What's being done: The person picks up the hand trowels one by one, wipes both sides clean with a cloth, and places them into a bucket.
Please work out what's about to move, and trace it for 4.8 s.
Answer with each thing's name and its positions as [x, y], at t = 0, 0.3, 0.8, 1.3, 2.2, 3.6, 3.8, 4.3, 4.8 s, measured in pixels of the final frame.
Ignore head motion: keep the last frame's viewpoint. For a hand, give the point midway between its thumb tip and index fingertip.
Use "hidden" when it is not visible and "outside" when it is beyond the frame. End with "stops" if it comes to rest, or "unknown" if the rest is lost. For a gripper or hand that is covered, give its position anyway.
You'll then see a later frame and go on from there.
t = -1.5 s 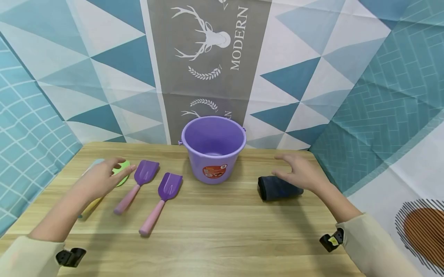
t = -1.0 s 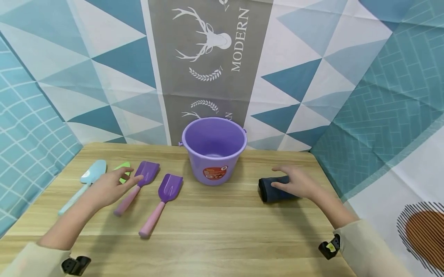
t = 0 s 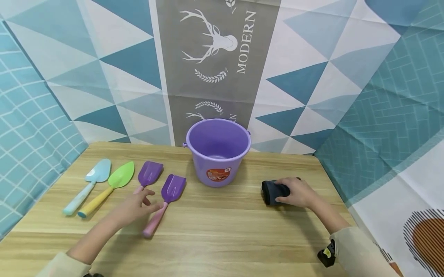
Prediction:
purple trowel with pink handle: [166, 202] [166, 202] [166, 202] [166, 202] [166, 201] [181, 206] [186, 206] [192, 206] [199, 205]
folded dark gray cloth: [282, 191] [282, 191] [282, 190] [282, 189] [282, 187] [280, 183] [276, 184] [268, 186] [257, 188]
left hand: [152, 201] [156, 209] [158, 215] [158, 216] [154, 209] [167, 215] [172, 214] [177, 214] [183, 212]
right hand: [273, 192] [273, 195] [274, 192] [271, 191] [269, 189] [267, 184] [263, 185] [255, 188] [242, 192]

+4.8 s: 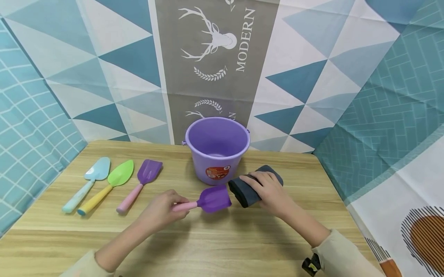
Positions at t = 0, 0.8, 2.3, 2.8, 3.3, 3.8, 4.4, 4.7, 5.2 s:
purple trowel with pink handle: [198, 203] [206, 203] [202, 199] [205, 198] [201, 197] [205, 198] [199, 198] [198, 196] [202, 192]
folded dark gray cloth: [256, 186] [238, 190] [247, 189] [237, 193] [250, 187] [236, 190] [249, 184] [244, 189] [238, 196]
left hand: [183, 209] [192, 210] [187, 206] [191, 204] [186, 204] [190, 205] [184, 206] [183, 204] [187, 201]
right hand: [241, 190] [221, 195] [226, 191] [216, 191] [230, 187] [215, 186] [227, 183] [221, 189] [216, 194]

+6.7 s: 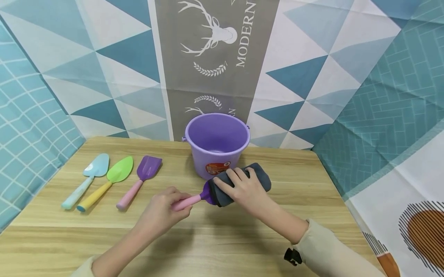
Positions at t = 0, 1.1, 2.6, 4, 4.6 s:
purple trowel with pink handle: [201, 197] [201, 183] [204, 179] [210, 182] [212, 189]
folded dark gray cloth: [239, 185] [247, 179] [235, 189] [236, 192] [247, 176]
left hand: [184, 205] [188, 196] [194, 193] [198, 193] [199, 200]
right hand: [218, 182] [238, 166] [226, 174] [226, 182] [238, 166]

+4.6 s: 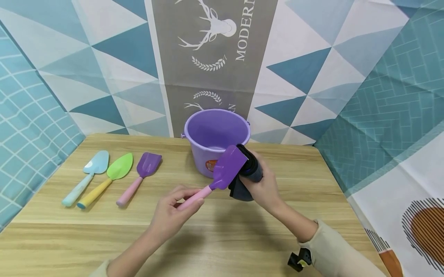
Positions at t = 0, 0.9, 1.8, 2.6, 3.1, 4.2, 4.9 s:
purple trowel with pink handle: [211, 187] [210, 189] [213, 195] [214, 201] [214, 197] [197, 178] [190, 172]
folded dark gray cloth: [246, 174] [250, 169] [246, 182] [249, 182] [238, 188] [237, 181] [238, 186]
left hand: [198, 198] [196, 200] [198, 205] [199, 211] [199, 208] [182, 191] [173, 185]
right hand: [238, 164] [241, 160] [235, 174] [235, 172] [226, 185] [228, 177] [229, 184]

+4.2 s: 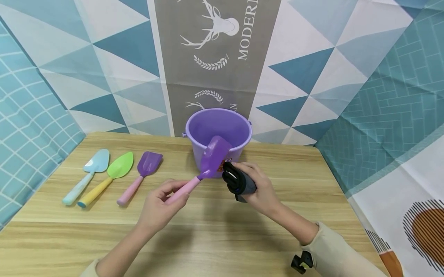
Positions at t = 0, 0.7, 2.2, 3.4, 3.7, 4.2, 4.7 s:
purple trowel with pink handle: [198, 178] [192, 172] [185, 145] [188, 131] [190, 132] [190, 134] [194, 134]
folded dark gray cloth: [239, 182] [240, 186] [252, 187] stops
left hand: [184, 191] [175, 185] [161, 155] [171, 130] [176, 128] [178, 128] [182, 123]
right hand: [230, 177] [231, 184] [235, 188] [238, 189] stops

